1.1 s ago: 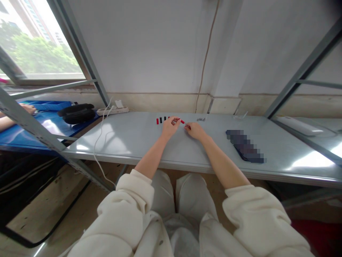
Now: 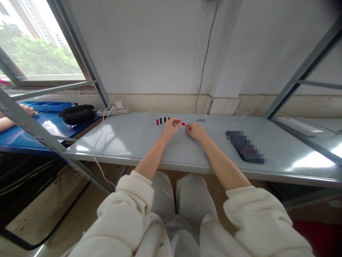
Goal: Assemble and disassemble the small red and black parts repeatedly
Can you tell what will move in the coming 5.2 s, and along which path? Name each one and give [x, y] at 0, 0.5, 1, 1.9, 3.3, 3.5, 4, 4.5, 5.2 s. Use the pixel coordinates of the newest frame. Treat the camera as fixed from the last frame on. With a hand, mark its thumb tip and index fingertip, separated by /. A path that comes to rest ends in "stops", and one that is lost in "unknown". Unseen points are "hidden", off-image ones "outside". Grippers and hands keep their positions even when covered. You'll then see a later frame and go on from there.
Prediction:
small red cylindrical part: [183, 124] [184, 126] [183, 119] [174, 120] [173, 120] [173, 120] [173, 120] [173, 120] hidden
left hand: [182, 122]/[181, 123] [182, 125]/[182, 125] [166, 116]/[168, 118] [163, 118]/[165, 119] [171, 119]/[172, 122] [171, 119]/[172, 123] [171, 119]/[172, 123] [170, 118]/[171, 122] [176, 126]/[174, 115]
right hand: [187, 128]/[186, 129] [184, 128]/[184, 125] [182, 123]/[182, 123] [173, 125]/[174, 125] [184, 128]/[185, 129] stops

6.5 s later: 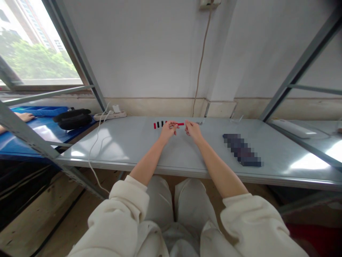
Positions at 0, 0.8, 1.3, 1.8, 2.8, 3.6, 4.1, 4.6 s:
small red cylindrical part: [181, 124] [178, 124] [177, 125] [176, 129] [188, 123] stops
left hand: [178, 125]/[177, 124] [175, 123]/[175, 124] [174, 121]/[174, 124] [178, 123]/[176, 127] [177, 132]/[177, 133] [177, 133]/[178, 134] [177, 133]/[178, 134] [169, 130]/[166, 118]
right hand: [186, 119]/[186, 128] [181, 120]/[180, 128] [182, 121]/[180, 125] [176, 130]/[176, 130] [187, 125]/[187, 126] [187, 126]/[188, 127] [188, 127]/[188, 127] [189, 128]/[191, 121]

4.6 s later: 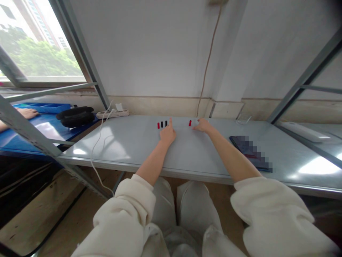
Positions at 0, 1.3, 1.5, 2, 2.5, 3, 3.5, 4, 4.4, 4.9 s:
left hand: [173, 130]/[170, 118] [184, 126]/[183, 124] [184, 126]/[184, 125] [181, 122]/[181, 125] [181, 122]/[180, 125] [184, 124]/[181, 128] [182, 124]/[181, 128] [180, 132]/[180, 135] stops
right hand: [193, 128]/[196, 122] [190, 121]/[191, 132] [189, 122]/[189, 132] [186, 126]/[185, 124] [186, 126]/[184, 127] [182, 130]/[182, 131] [182, 133]/[184, 135] [191, 129]/[192, 130] stops

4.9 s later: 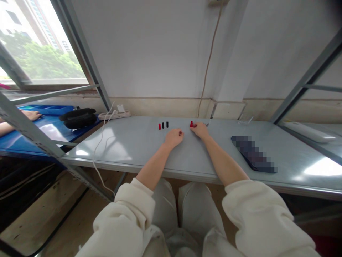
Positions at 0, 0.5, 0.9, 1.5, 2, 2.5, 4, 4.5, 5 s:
small black cylindrical part: [167, 124] [167, 124] [167, 124] [167, 124] [167, 124] [167, 124] hidden [186, 127] [188, 123]
left hand: [183, 134]/[182, 135] [182, 134]/[181, 135] [182, 134]/[182, 136] [182, 134]/[182, 135] [182, 134]/[182, 135] [181, 134]/[181, 135] [172, 132]/[172, 130] [181, 130]/[182, 127] [186, 125]/[185, 123]
right hand: [191, 128]/[193, 129] [195, 129]/[196, 129] [198, 130]/[196, 130] [195, 130]/[195, 129] [194, 129]/[195, 129] [193, 130]/[196, 130] [184, 134]/[185, 135] [190, 124]/[190, 130] [195, 118]/[192, 128]

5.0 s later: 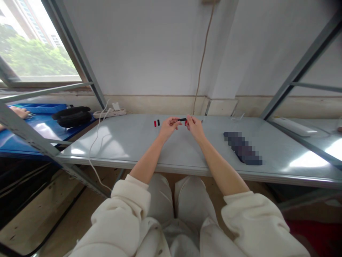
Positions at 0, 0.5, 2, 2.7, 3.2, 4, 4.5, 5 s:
small black cylindrical part: [182, 119] [181, 120] [175, 120] [185, 125] stops
small black cylindrical part: [159, 122] [159, 122] [159, 122] [159, 122] [159, 122] [159, 122] [159, 122] [166, 122]
left hand: [181, 122]/[180, 120] [178, 120]/[178, 123] [175, 117]/[174, 118] [186, 128]/[186, 126] [187, 128]/[185, 126] [187, 128]/[184, 125] [168, 127]/[166, 116] [161, 126]/[159, 117]
right hand: [189, 115]/[187, 125] [186, 116]/[187, 126] [180, 126]/[179, 126] [193, 128]/[193, 127] [192, 128]/[192, 127] [191, 128]/[191, 128] [190, 131]/[193, 130] [187, 128]/[190, 131]

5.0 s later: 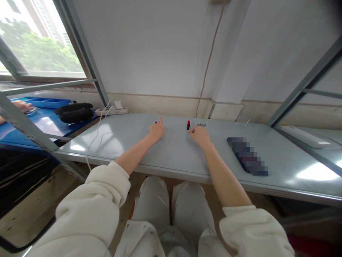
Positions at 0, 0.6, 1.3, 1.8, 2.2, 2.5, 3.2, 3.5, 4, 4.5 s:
small black cylindrical part: [167, 124] [178, 124] [178, 125] [177, 124] [174, 124] [176, 125] [179, 130] [186, 129] stops
left hand: [162, 128]/[160, 118] [175, 123]/[177, 122] [176, 124]/[177, 123] [175, 122]/[176, 122] [171, 120]/[172, 125] [174, 120]/[174, 125] [182, 132]/[180, 132] [188, 132]/[186, 133] stops
right hand: [189, 131]/[191, 134] [185, 125]/[185, 133] [182, 124]/[185, 130] [182, 125]/[183, 127] [181, 126]/[182, 125] [180, 128]/[179, 126] [198, 134]/[198, 134] [194, 133]/[195, 134] stops

